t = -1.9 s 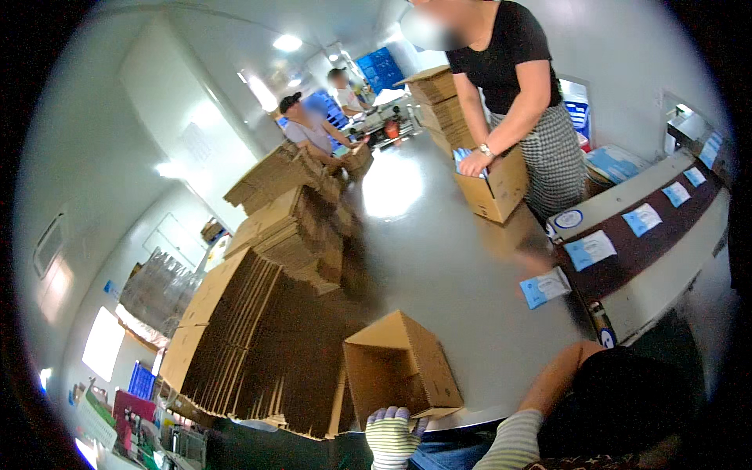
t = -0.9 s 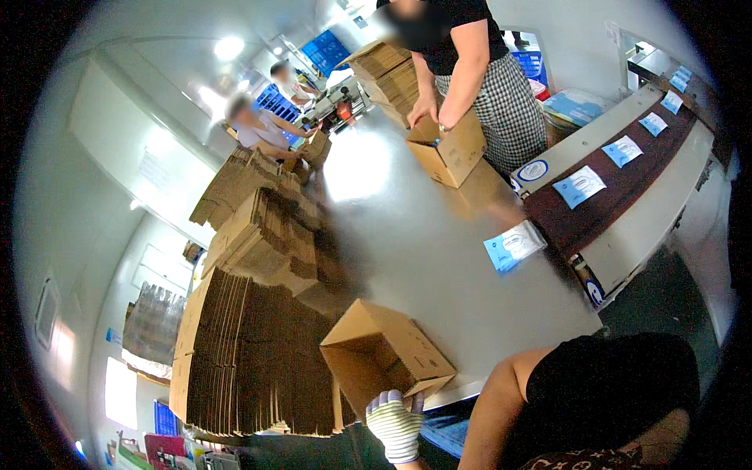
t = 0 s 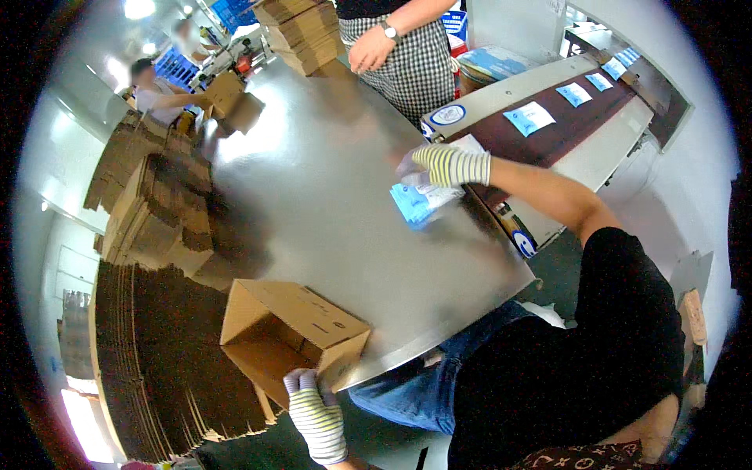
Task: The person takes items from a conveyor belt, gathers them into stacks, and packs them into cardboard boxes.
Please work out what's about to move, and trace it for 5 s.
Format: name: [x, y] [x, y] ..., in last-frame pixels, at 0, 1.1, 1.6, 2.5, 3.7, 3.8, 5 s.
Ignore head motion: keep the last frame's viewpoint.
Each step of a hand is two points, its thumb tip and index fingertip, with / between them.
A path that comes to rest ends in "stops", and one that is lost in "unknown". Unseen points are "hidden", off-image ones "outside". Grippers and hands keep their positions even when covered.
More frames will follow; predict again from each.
stack of blue and white packets: [424, 197] [304, 361] [328, 351] [347, 348] stops
stack of blue and white packets: hidden [419, 216] [419, 216] [419, 216] [415, 289] [412, 285] [318, 338]
left hand: [320, 384]/[312, 371] [373, 372]/[369, 372] [369, 361]/[361, 364] [359, 360]/[349, 376] [357, 363]/[344, 367] [358, 363]/[345, 367] [391, 366]/[382, 368]
right hand: [408, 188]/[401, 180] [328, 349]/[295, 336] [347, 348]/[319, 323] [404, 322]/[385, 295] [433, 303]/[405, 268] [428, 304]/[402, 271] [371, 368]/[348, 362]

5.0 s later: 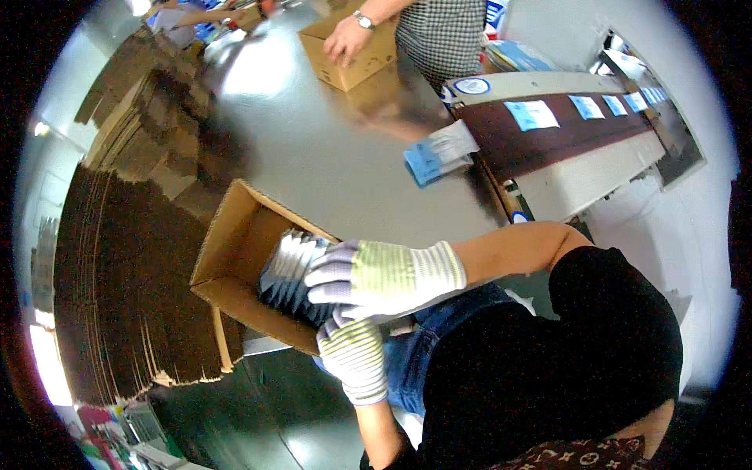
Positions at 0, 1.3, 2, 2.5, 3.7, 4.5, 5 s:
brown cardboard box: [270, 268] [332, 214] [268, 270] [257, 311] hidden hidden hidden
brown cardboard box: hidden hidden hidden hidden [51, 286] [55, 282] [315, 253]
stack of blue and white packets: [439, 155] [434, 161] [411, 221] [252, 278] hidden hidden hidden
left hand: [368, 320]/[357, 320] [361, 308]/[352, 315] [362, 320]/[349, 321] [376, 331]/[366, 333] [209, 391]/[188, 382] [84, 353]/[71, 341] [251, 447]/[233, 406]
right hand: [348, 312]/[322, 299] [443, 142]/[429, 133] [428, 236]/[417, 242] [273, 270]/[237, 256] [351, 266]/[320, 232] [368, 282]/[357, 262] [378, 135]/[366, 122]

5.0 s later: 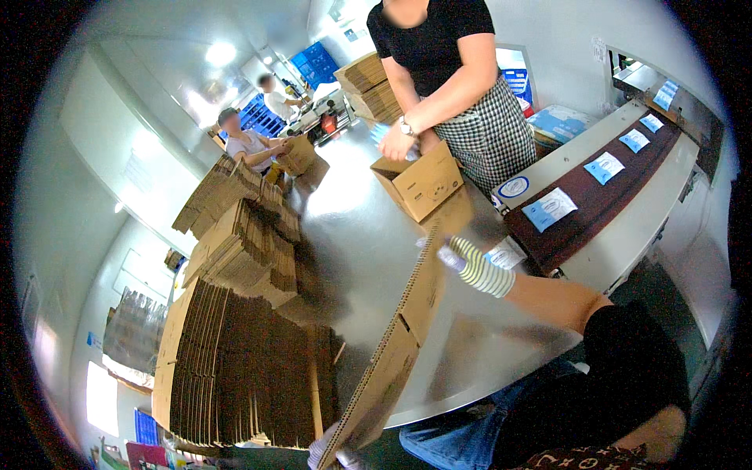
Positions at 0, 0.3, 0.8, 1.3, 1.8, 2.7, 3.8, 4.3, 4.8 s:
brown cardboard box: [394, 347] [414, 346] [383, 360] [394, 377] [399, 370] [387, 363] [400, 350] [391, 352] [383, 333]
left hand: [342, 454]/[333, 436] [350, 425]/[351, 421] [335, 422]/[336, 409] [370, 401]/[379, 385] [399, 379]/[395, 367] [409, 402]/[408, 386] [426, 405]/[410, 404] [428, 387]/[415, 403] [418, 372]/[413, 384]
right hand: [433, 259]/[424, 247] [432, 266]/[427, 251] [388, 319]/[385, 283] [398, 350]/[396, 313] [393, 332]/[395, 317] [388, 374]/[386, 338] [401, 338]/[390, 304] [408, 341]/[394, 308] [401, 318]/[385, 292]

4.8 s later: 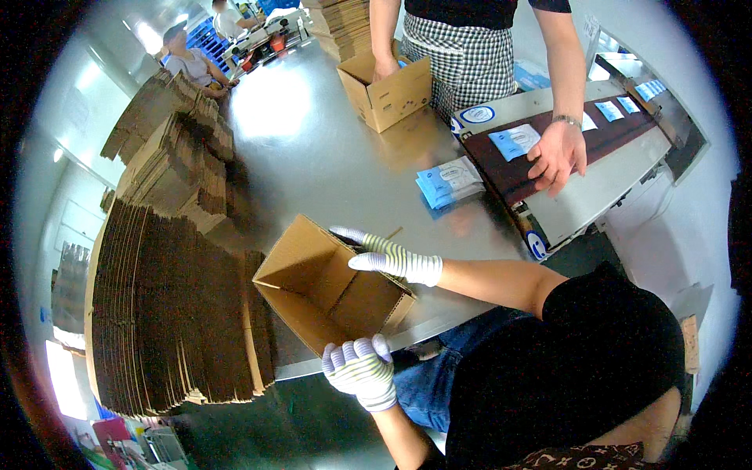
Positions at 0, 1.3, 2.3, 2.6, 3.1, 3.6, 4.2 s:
brown cardboard box: [331, 287] [331, 305] [337, 298] [338, 299] [335, 304] [329, 304] [316, 316]
stack of blue and white packets: hidden [453, 193] [453, 193] [453, 193] [453, 193] [452, 193] [361, 218]
left hand: [374, 333]/[369, 347] [373, 349]/[370, 366] [369, 342]/[367, 360] [373, 340]/[369, 357] [388, 342]/[370, 357] [390, 343]/[365, 360] [387, 369]/[374, 370]
right hand: [352, 267]/[332, 234] [349, 286]/[330, 256] [352, 279]/[330, 249] [351, 280]/[332, 246] [392, 222]/[383, 210] [449, 196]/[444, 185] [379, 253]/[361, 223]

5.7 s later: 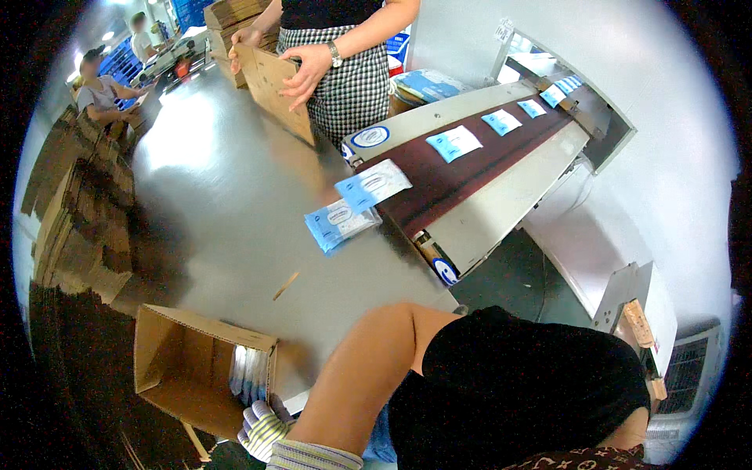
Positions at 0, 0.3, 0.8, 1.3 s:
brown cardboard box: [206, 371] [197, 380] stops
stack of blue and white packets: [342, 224] [342, 224] [342, 228] [331, 323]
right hand: outside [262, 462]/[243, 458] [346, 223]/[334, 209] [348, 332]/[324, 327]

